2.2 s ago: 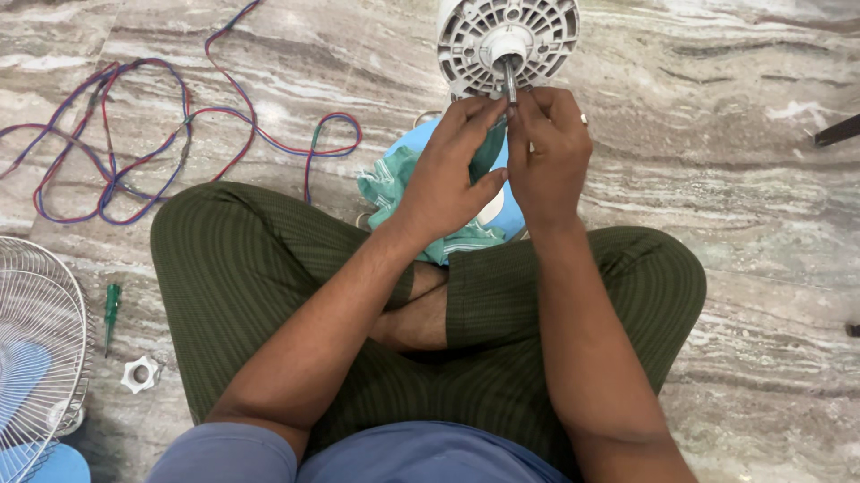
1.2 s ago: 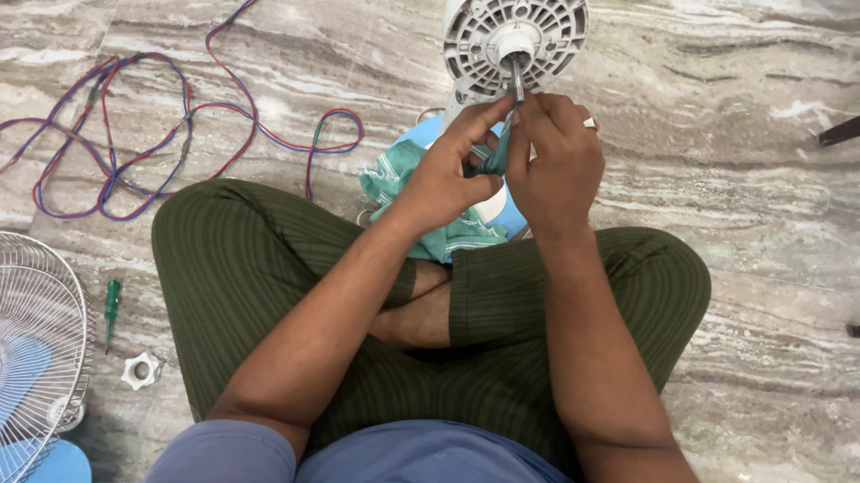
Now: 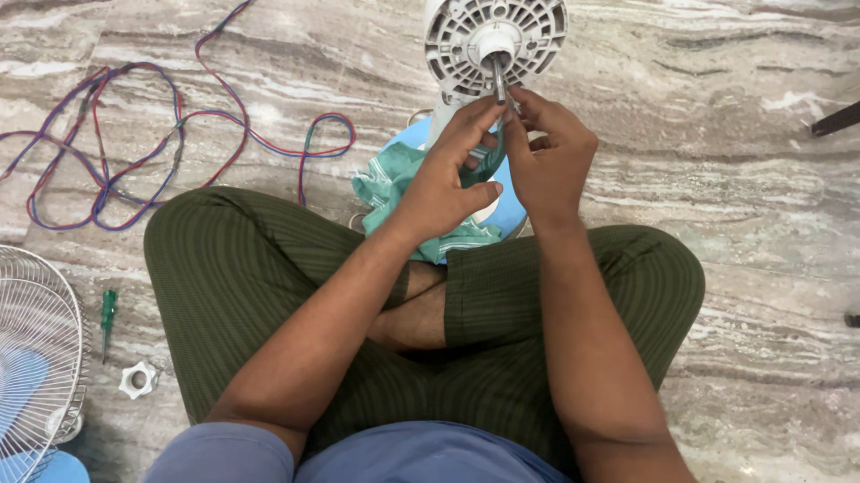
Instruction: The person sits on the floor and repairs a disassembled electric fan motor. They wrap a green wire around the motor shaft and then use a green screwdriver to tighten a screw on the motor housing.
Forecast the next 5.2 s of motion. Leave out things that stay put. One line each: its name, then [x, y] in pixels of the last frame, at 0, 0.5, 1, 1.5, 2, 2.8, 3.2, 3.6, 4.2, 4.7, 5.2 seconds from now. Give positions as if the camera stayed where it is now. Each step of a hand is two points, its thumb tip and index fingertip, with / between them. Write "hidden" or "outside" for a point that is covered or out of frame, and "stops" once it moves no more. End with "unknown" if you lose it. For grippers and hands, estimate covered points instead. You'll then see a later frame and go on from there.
green cloth: [403, 195] [407, 191] [404, 192] [439, 191] [405, 194] [424, 210] [418, 209] [426, 206] [427, 211] [420, 199] [424, 199]
left hand: [497, 195]/[505, 101] [496, 187]/[506, 105] [489, 179]/[508, 132] [457, 126]/[463, 87] [499, 169]/[498, 83] [442, 114]/[456, 89] [444, 99]/[436, 75] [445, 93]/[443, 68] [459, 61]/[432, 28] [463, 44]/[464, 1] [462, 44]/[467, 3]
right hand: [508, 114]/[515, 88] [537, 95]/[542, 93] [502, 119]/[510, 111] [517, 116]/[517, 102] [499, 132]/[514, 80] [495, 134]/[493, 115] [485, 147]/[516, 77] [492, 140]/[515, 89] [488, 148]/[513, 85] [483, 154]/[502, 89] [492, 150]/[505, 89]

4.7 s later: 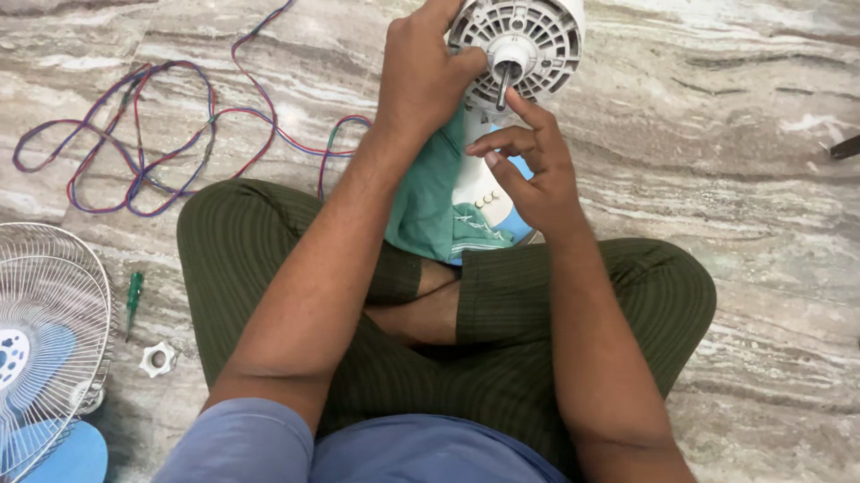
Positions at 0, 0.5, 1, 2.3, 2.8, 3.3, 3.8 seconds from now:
green cloth: [427, 199] [432, 198] [431, 197] [441, 193] [443, 215] [442, 220] [449, 234]
left hand: [474, 51]/[476, 11] [473, 51]/[480, 13] [458, 59]/[445, 32] [506, 31]/outside [508, 33]/outside stops

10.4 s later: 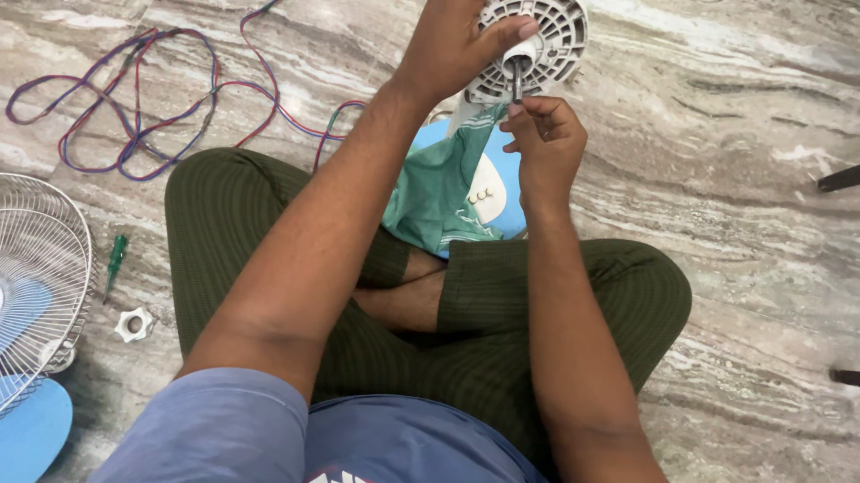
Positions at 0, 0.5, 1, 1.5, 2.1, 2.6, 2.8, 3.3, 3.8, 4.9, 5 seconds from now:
green cloth: [437, 188] [435, 187] [427, 179] [358, 193] [348, 190] [371, 181] [360, 174] [426, 189] stops
green screwdriver: [114, 263] [114, 263] [114, 263] [114, 263] [129, 214] [140, 177] [144, 163] [391, 163] [422, 136] [438, 68] [439, 66]
white fan motor on blue stand: [525, 40] [520, 43] [529, 37] [512, 38] [512, 38] [512, 38] [512, 38] [512, 38] [512, 38] [508, 44] [507, 44]
left hand: [528, 28]/outside [501, 49]/[509, 9] [460, 79]/outside [252, 197]/[249, 163] [189, 247]/[165, 215] [188, 223]/[179, 222] [167, 168]/[153, 168] [392, 186]/[385, 177] [432, 180]/[433, 141] [461, 104]/[446, 98] [467, 100]/[447, 106]
right hand: [513, 108]/[518, 107] [508, 110]/[516, 111] [511, 111]/[518, 109] [405, 186]/[405, 179] [352, 243]/[350, 236] [353, 236]/[348, 224] [366, 213]/[357, 191] [457, 142]/[452, 137] [482, 122]/[476, 113] [513, 86]/[489, 102] [509, 86]/[488, 104]

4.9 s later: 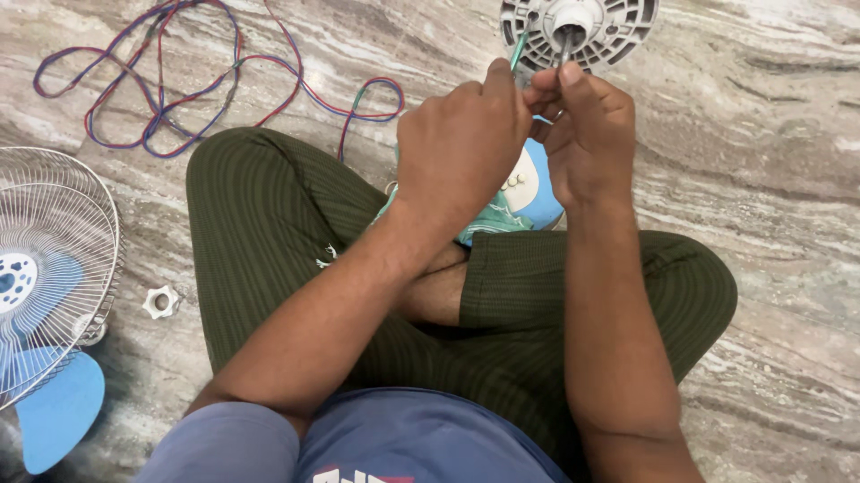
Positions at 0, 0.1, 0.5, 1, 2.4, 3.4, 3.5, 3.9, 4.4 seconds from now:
green screwdriver: [515, 60] [516, 58] [509, 60] [489, 70] [503, 92] [496, 80] [499, 82] stops
left hand: [515, 91]/[496, 82] [523, 85]/[497, 91] [500, 59]/[503, 57] [492, 75]/[472, 62] [507, 141]/[497, 110] [486, 125]/[471, 102] [496, 128]/[474, 107] [493, 132]/[482, 107] [506, 137]/[473, 102]
right hand: [578, 69]/[545, 87] [572, 69]/[543, 90] [570, 66]/[550, 90] [573, 67]/[544, 91] [534, 56]/[510, 68] [520, 69]/[493, 51] [518, 71]/[492, 57] [522, 67]/[499, 66] [527, 59]/[503, 65]

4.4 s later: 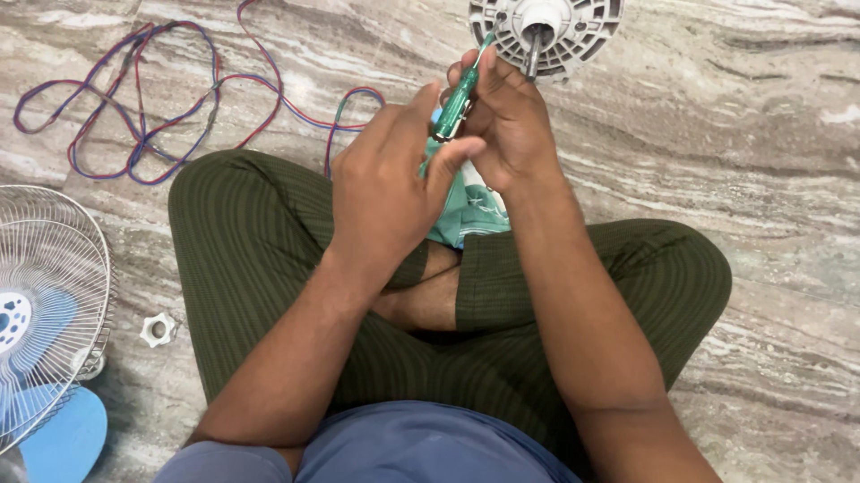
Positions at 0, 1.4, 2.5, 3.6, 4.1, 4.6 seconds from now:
left hand: [472, 141]/[437, 109] [464, 136]/[454, 115] [484, 148]/[468, 112] [471, 129]/[443, 123] [472, 158]/[461, 114] [473, 134]/[442, 137]
right hand: [493, 57]/[470, 65] [494, 60]/[468, 29] [501, 51]/[482, 49] [501, 52]/[467, 34] [493, 63]/[476, 38] [501, 54]/[471, 31]

